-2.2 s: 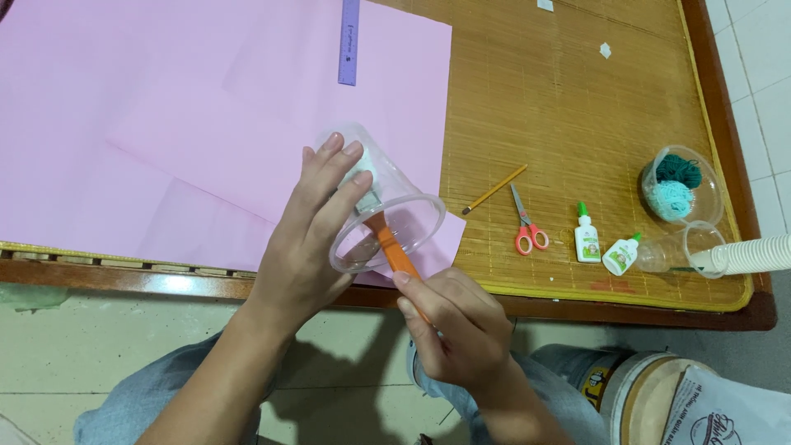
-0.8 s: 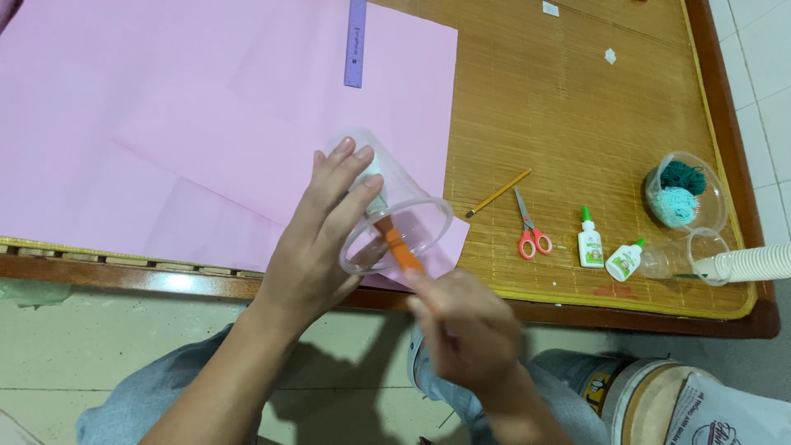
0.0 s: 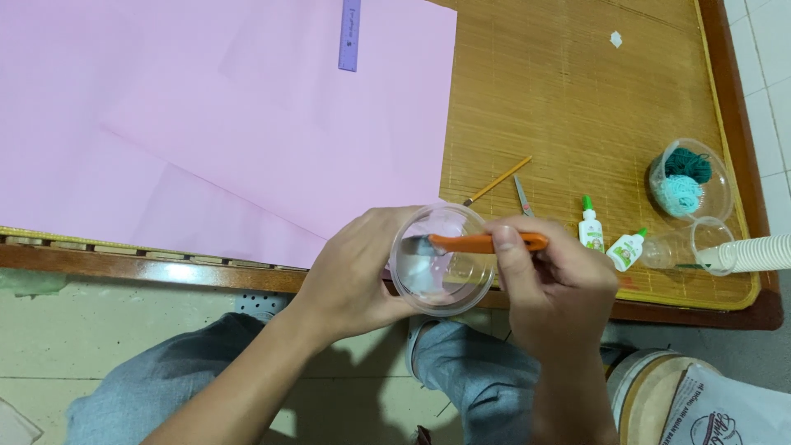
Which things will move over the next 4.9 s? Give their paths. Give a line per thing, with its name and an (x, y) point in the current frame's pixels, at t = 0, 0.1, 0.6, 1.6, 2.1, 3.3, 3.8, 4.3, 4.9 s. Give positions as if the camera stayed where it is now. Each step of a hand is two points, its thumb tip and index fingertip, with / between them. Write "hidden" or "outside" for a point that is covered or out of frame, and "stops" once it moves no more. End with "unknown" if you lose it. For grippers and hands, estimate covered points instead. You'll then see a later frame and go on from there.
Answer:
clear plastic cup with white glue: (439, 260) (440, 260) (434, 266) (428, 270) (438, 268) (430, 260) (429, 254) (426, 250) (417, 246)
orange-handled paintbrush: (467, 244) (461, 246) (468, 254) (472, 262) (477, 258) (440, 268) (495, 251) (478, 255) (462, 257)
left hand: (448, 301)/(434, 213) (447, 301)/(434, 215) (433, 298)/(427, 222) (441, 320)/(427, 220) (451, 302)/(431, 223) (437, 285)/(424, 212) (434, 278)/(422, 206) (429, 272)/(417, 200) (420, 267)/(407, 197)
right hand: (505, 228)/(495, 225) (495, 231)/(487, 227) (650, 240)/(600, 289) (711, 283)/(663, 350) (514, 262)/(522, 219) (457, 284)/(434, 260) (530, 265)/(515, 245) (508, 274)/(494, 252) (490, 286)/(485, 288)

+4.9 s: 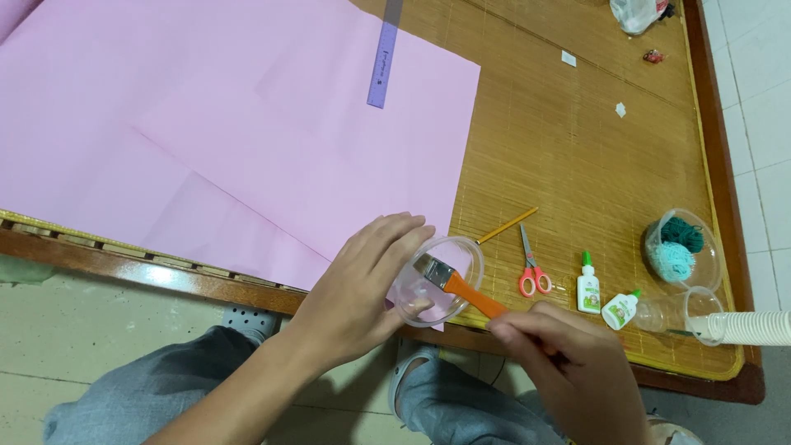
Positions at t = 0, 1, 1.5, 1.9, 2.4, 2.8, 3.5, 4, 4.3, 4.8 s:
clear plastic cup with white glue: (435, 282) (449, 308) (445, 304) (446, 303) (444, 300) (447, 299) (450, 303) stops
orange-handled paintbrush: (476, 298) (484, 279) (489, 277) (502, 282) (490, 285) (463, 287) (478, 279) (474, 272) (477, 276) (493, 273)
left hand: (435, 303)/(431, 233) (455, 343)/(452, 266) (455, 338)/(451, 263) (448, 336)/(448, 261) (448, 331)/(446, 251) (450, 334)/(450, 259) (448, 337)/(453, 258) (451, 341)/(456, 258) stops
right hand: (502, 330)/(495, 331) (509, 286)/(506, 274) (515, 284)/(513, 274) (535, 293)/(534, 281) (516, 305)/(511, 298) (470, 299)/(469, 291) (496, 288)/(495, 279) (498, 278)/(500, 275) (499, 279)/(502, 274) (512, 278)/(519, 272)

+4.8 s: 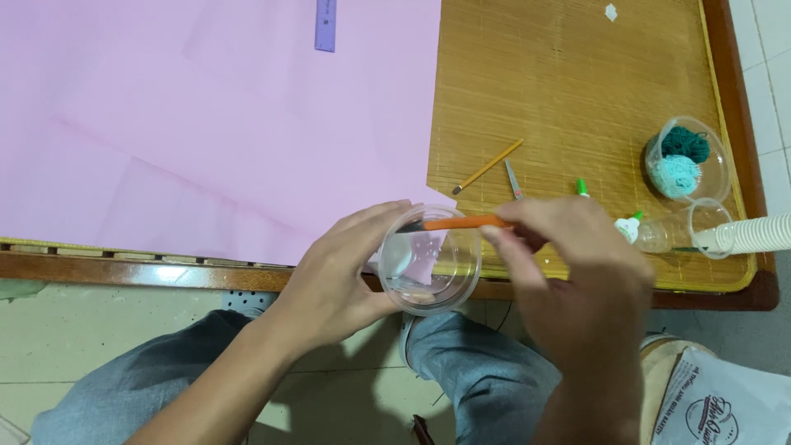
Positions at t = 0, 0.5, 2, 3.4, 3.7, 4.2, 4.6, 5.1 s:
clear plastic cup with white glue: (426, 258) (409, 251) (414, 264) (420, 267) (422, 269) (415, 262) stops
orange-handled paintbrush: (463, 222) (470, 239) (454, 239) (462, 243) (455, 244) (460, 241) (460, 243) (450, 242)
left hand: (429, 305)/(424, 211) (428, 297)/(390, 202) (443, 298)/(409, 231) (447, 300)/(410, 240) (445, 303)/(414, 239) (439, 299)/(406, 234) stops
right hand: (486, 225)/(492, 216) (487, 249)/(493, 239) (466, 242)/(474, 230) (475, 251)/(489, 233) (469, 250)/(479, 234) (479, 245)/(495, 233) (475, 247)/(487, 236) (467, 245)/(479, 235)

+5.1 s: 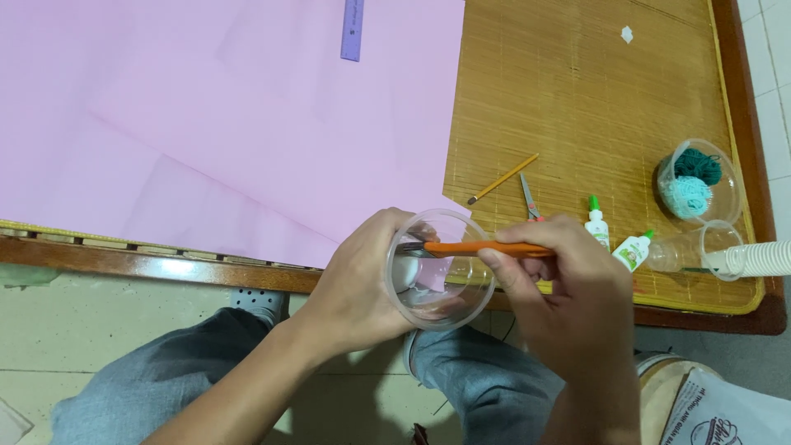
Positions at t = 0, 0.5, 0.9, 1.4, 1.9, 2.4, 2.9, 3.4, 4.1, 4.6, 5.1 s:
orange-handled paintbrush: (472, 248) (469, 250) (487, 252) (493, 254) (491, 255) (475, 254) (483, 255) (494, 259) (521, 267) (528, 267) (493, 267)
right hand: (489, 252)/(501, 243) (485, 255)/(497, 244) (508, 259)/(528, 243) (517, 259)/(532, 246) (512, 262)/(531, 247) (492, 258)/(507, 248) (503, 259)/(519, 245) (520, 267)/(535, 253) (553, 278)/(588, 267) (557, 278)/(588, 271) (531, 280)/(547, 280)

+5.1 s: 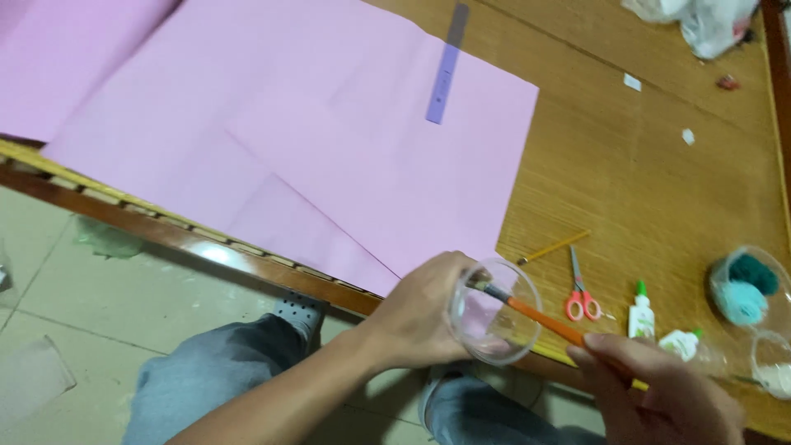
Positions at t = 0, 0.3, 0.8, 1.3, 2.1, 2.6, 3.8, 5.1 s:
orange-handled paintbrush: (546, 321) (544, 315) (559, 313) (571, 314) (556, 306) (571, 306) (561, 316) (497, 320)
left hand: (505, 351)/(484, 284) (502, 348)/(484, 281) (503, 344)/(484, 282) (503, 343)/(484, 280) (502, 344)/(483, 276) (503, 341)/(481, 275) (499, 337)/(476, 274) (492, 336)/(489, 253)
right hand: (582, 340)/(598, 343) (568, 337)/(580, 326) (576, 328)/(602, 325) (591, 332)/(620, 319) (576, 328)/(600, 309) (595, 326)/(621, 313) (575, 341)/(614, 350) (494, 337)/(493, 311)

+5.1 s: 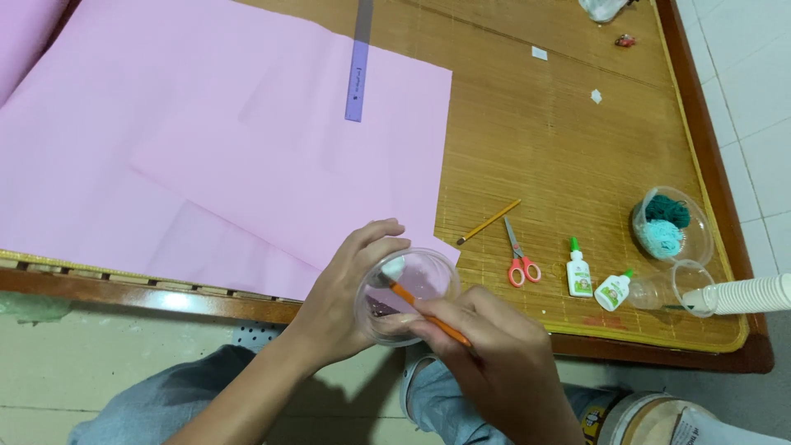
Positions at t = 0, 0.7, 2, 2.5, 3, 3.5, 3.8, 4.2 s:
clear plastic cup with white glue: (405, 294) (443, 279) (439, 270) (484, 205) (506, 185) stops
orange-handled paintbrush: (423, 309) (470, 288) (461, 300) (511, 235) (523, 200) (532, 198) (533, 203) (538, 200)
left hand: (423, 325)/(407, 245) (455, 302)/(445, 239) (446, 291)/(434, 229) (504, 242)/(483, 183) (509, 222)/(485, 155) (325, 271)/(312, 238) (326, 282)/(329, 268) (334, 268)/(334, 259)
right hand: (422, 326)/(419, 301) (460, 286)/(457, 275) (461, 315)/(451, 296) (523, 237)/(521, 229) (542, 203)/(540, 196) (555, 198)/(549, 195) (560, 200)/(555, 200) (562, 191)/(556, 198)

